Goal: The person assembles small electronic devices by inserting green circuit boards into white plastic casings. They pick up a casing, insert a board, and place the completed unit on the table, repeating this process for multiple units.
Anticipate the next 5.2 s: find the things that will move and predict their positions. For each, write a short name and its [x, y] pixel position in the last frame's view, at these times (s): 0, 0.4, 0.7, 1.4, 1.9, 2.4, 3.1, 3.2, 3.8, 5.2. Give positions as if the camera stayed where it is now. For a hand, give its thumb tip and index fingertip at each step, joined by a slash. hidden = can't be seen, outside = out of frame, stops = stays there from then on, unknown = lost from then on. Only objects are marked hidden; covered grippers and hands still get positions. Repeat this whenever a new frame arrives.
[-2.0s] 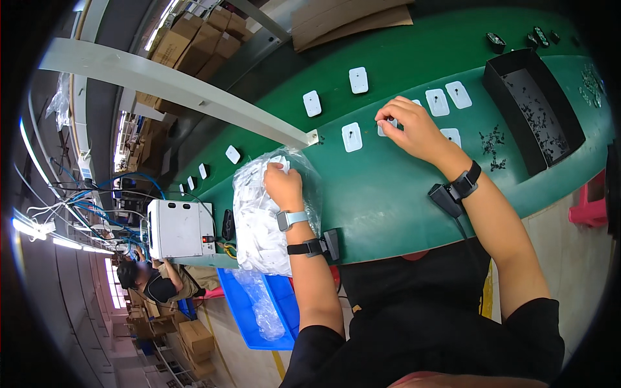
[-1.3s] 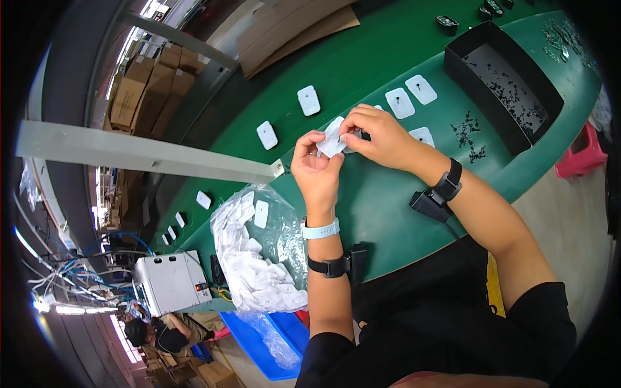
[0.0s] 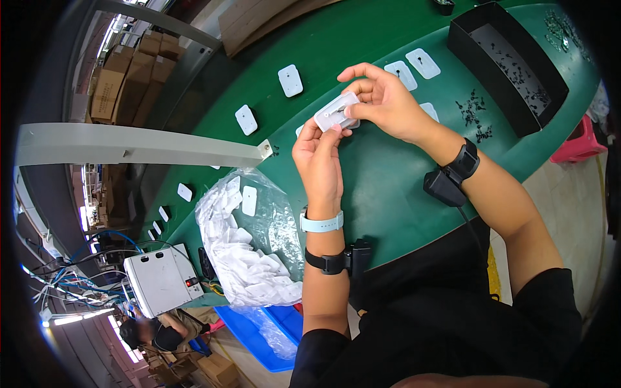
white plastic cover: [336, 112] [334, 121] [316, 120] [293, 120] [301, 121] [300, 123] [305, 120] [306, 120] [307, 119] [335, 112]
black housing with circuit board: [442, 6] [442, 6] [442, 6] [369, 22] [350, 139] [345, 145] [349, 148] [351, 148] [351, 146] [370, 113]
small black button piece: [341, 110] [326, 112] [317, 114] [293, 116] [299, 118] [297, 122] [304, 117] [305, 117] [307, 116] [335, 106]
left hand: [334, 125]/[332, 109] [334, 122]/[334, 115] [316, 118]/[318, 112] [293, 122]/[297, 115] [300, 127]/[307, 123] [299, 131]/[310, 128] [304, 126]/[313, 121] [304, 126]/[314, 122] [306, 126]/[315, 123] [323, 117]/[331, 96]
right hand: [349, 113]/[340, 84] [345, 123]/[335, 97] [361, 60]/[349, 44] [363, 38]/[352, 25] [357, 156]/[349, 144] [351, 157]/[343, 132] [357, 164]/[358, 148] [358, 165]/[358, 148] [358, 163]/[359, 148] [366, 103]/[356, 90]

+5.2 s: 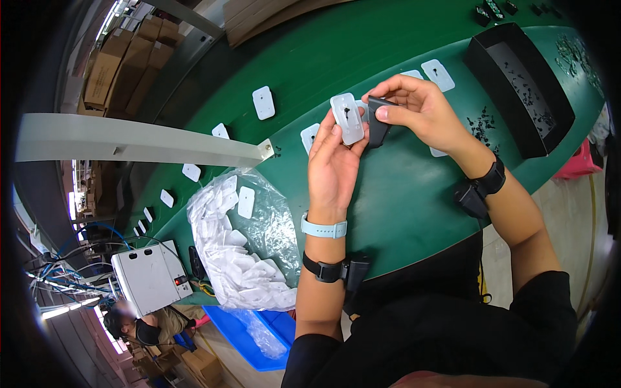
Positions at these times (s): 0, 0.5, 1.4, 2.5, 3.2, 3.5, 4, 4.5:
white plastic cover: [346, 118] [368, 122] [365, 124] [308, 82] stops
white plastic cover: hidden hidden hidden hidden [350, 122] [346, 125] [353, 126] [364, 131]
left hand: [334, 123]/[342, 100] [368, 133]/[364, 110] [376, 126]/[355, 112] [258, 191]/[249, 190] [335, 119]/[341, 104] [326, 123]/[341, 104] [332, 123]/[345, 101] [350, 126]/[359, 107]
right hand: [381, 112]/[371, 97] [380, 120]/[371, 102] [379, 119]/[375, 94] [392, 62]/[382, 56] [493, 118]/[493, 117] [493, 115]/[495, 116] [369, 119]/[366, 110] [380, 123]/[378, 117]

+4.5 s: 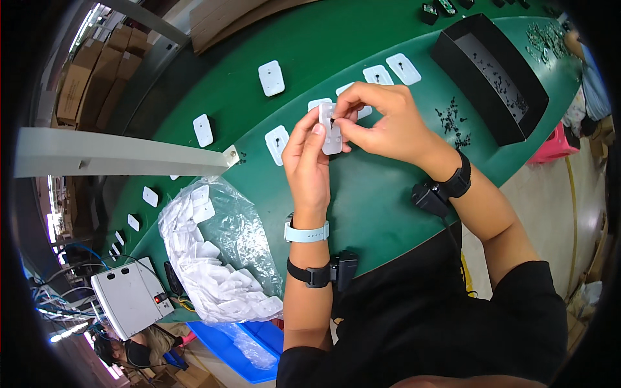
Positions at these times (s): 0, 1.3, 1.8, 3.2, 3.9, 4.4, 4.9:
black housing with circuit board: hidden hidden hidden hidden [348, 124] [356, 110] [350, 118]
white plastic cover: [330, 128] [330, 129] [331, 125] [294, 123] [308, 121] [321, 116] [336, 117]
black housing with circuit board: [428, 14] [428, 14] [428, 14] hidden [349, 123] [355, 110] [349, 118]
small black button piece: [333, 120] hidden [335, 122] [298, 114] [310, 114] [321, 110] hidden
left hand: [315, 124]/[323, 105] [331, 128]/[333, 117] [330, 129]/[330, 108] [295, 121]/[299, 111] [304, 124]/[311, 113] [304, 125]/[312, 102] [332, 132]/[329, 108]
right hand: [346, 119]/[343, 112] [345, 124]/[331, 96] [342, 117]/[336, 91] [401, 16]/[402, 15] [357, 120]/[346, 90] [360, 104]/[352, 88] [355, 120]/[348, 100]

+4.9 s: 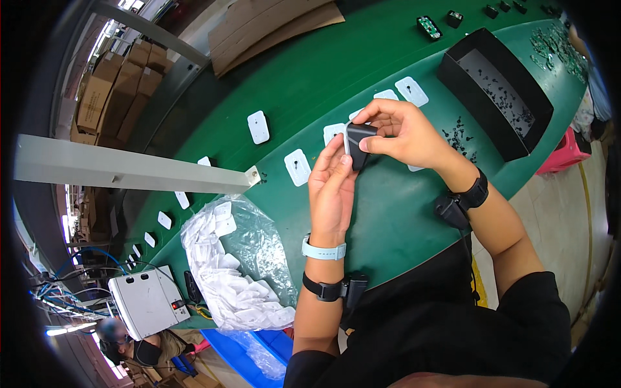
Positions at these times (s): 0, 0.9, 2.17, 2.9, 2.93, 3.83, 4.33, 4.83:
white plastic cover: [347, 144] [341, 143] [304, 98] [290, 108] stops
black housing with circuit board: [360, 144] [342, 145] hidden hidden hidden hidden hidden hidden
white plastic cover: hidden hidden hidden hidden hidden [315, 160] [325, 159] [331, 152]
left hand: [344, 156]/[342, 134] [354, 156]/[336, 137] [306, 156]/[290, 146] [221, 210]/[217, 208] [223, 209]/[219, 206] [316, 163]/[316, 131] [325, 156]/[324, 135] [335, 159]/[326, 140]
right hand: [364, 145]/[358, 126] [357, 151]/[353, 124] [326, 86]/[320, 79] [492, 159]/[487, 155] [492, 160]/[488, 157] [462, 137]/[462, 135] [335, 146]/[339, 142] [341, 149]/[346, 142]

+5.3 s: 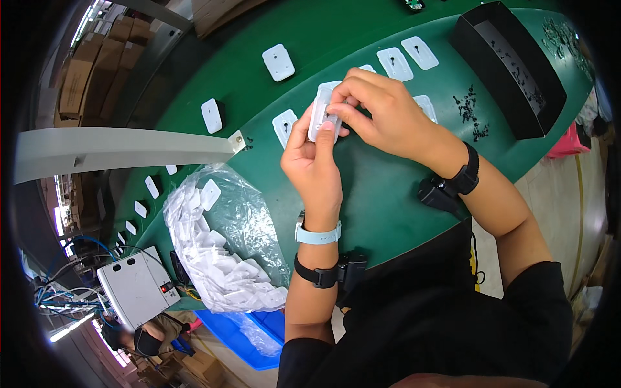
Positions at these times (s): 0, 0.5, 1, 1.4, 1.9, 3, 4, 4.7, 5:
white plastic cover: [325, 113] [323, 114] [323, 119] [329, 119] [305, 110] [299, 117] [294, 123] [317, 118] [320, 117]
black housing with circuit board: [414, 4] [414, 4] [414, 4] [414, 4] outside [355, 86] [361, 100] [343, 103] [340, 106]
small black button piece: hidden hidden [329, 115] [329, 115] [298, 110] [295, 109] [290, 115] [316, 109] hidden
left hand: [328, 121]/[320, 100] [325, 120]/[318, 100] [325, 122]/[325, 108] [325, 119]/[326, 112] [297, 116]/[304, 107] [289, 124]/[279, 94] [282, 130]/[272, 99] [324, 126]/[309, 103] [331, 128]/[310, 102]
right hand: [338, 108]/[344, 104] [334, 108]/[339, 100] [335, 117]/[326, 104] [342, 60]/[342, 49] [364, 8]/[366, 2] [366, 71]/[333, 65] [366, 89]/[331, 79] [348, 96]/[332, 80] [344, 102]/[332, 84]

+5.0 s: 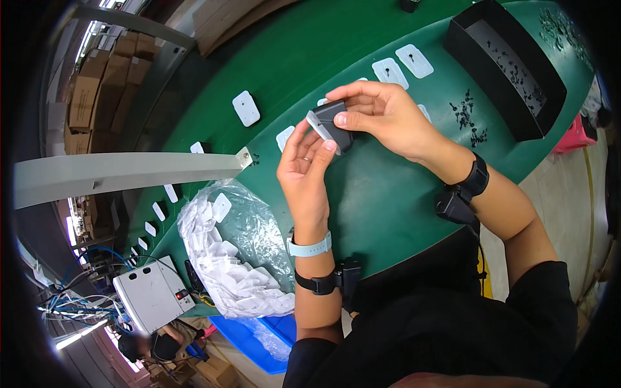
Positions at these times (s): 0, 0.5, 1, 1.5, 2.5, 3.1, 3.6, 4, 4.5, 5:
white plastic cover: [321, 132] [325, 133] [335, 126] [315, 51] [277, 78] stops
black housing with circuit board: [335, 124] [334, 126] [328, 135] hidden hidden hidden hidden hidden hidden hidden
white plastic cover: hidden hidden hidden hidden hidden [266, 150] [325, 142] [321, 134] [324, 139] [320, 142]
left hand: [330, 144]/[310, 119] [335, 145]/[317, 119] [343, 140]/[320, 124] [324, 130]/[312, 122] [245, 184]/[229, 181] [263, 155]/[246, 148] [323, 141]/[304, 119] [333, 146]/[315, 120] [329, 146]/[316, 125] [314, 146]/[310, 129]
right hand: [340, 119]/[328, 101] [342, 127]/[333, 109] [343, 130]/[330, 101] [314, 51]/[307, 39] [510, 121]/[504, 117] [462, 101]/[460, 98] [395, 109]/[398, 102] [336, 134]/[335, 126] [342, 137]/[345, 129] [339, 137]/[333, 123]

